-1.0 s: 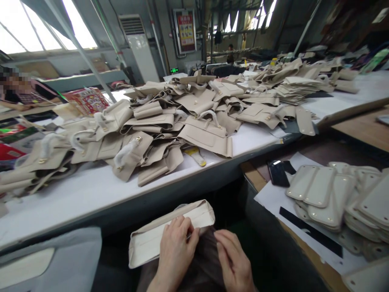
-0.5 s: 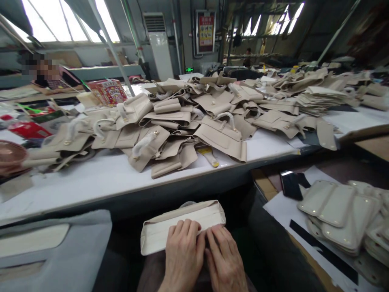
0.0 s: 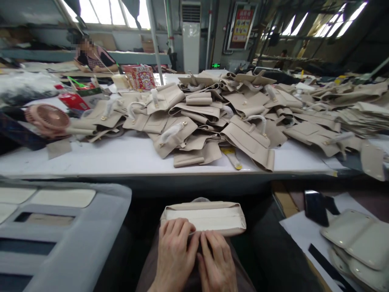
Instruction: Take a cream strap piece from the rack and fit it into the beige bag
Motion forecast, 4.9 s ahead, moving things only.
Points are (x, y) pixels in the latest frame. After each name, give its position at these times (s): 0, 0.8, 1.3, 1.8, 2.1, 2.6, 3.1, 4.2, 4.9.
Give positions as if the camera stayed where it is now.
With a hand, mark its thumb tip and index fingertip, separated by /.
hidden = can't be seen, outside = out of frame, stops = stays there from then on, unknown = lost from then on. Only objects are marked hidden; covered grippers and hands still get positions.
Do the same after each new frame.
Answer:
beige bag with cream base panel: (203, 220) (207, 221) (204, 222) (200, 223) (200, 223) (216, 220) (209, 220) stops
yellow notched scraper tool: (232, 157) (232, 157) (232, 157) (231, 156) (243, 180) hidden hidden (240, 245) (238, 239)
right hand: (204, 256)/(202, 237) (184, 255)/(179, 237) unknown

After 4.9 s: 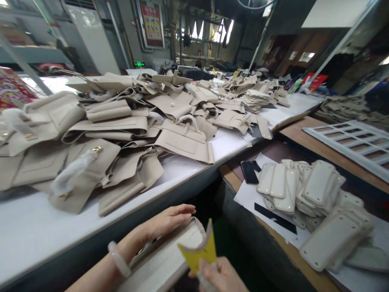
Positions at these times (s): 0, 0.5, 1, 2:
yellow notched scraper tool: (202, 258) (188, 211) (194, 213) (207, 216)
left hand: (191, 220)/(197, 211) (193, 220)/(197, 231) (192, 221)/(192, 235) (188, 222)/(194, 211)
right hand: (204, 249)/(198, 274) (183, 210)/(182, 229) unknown

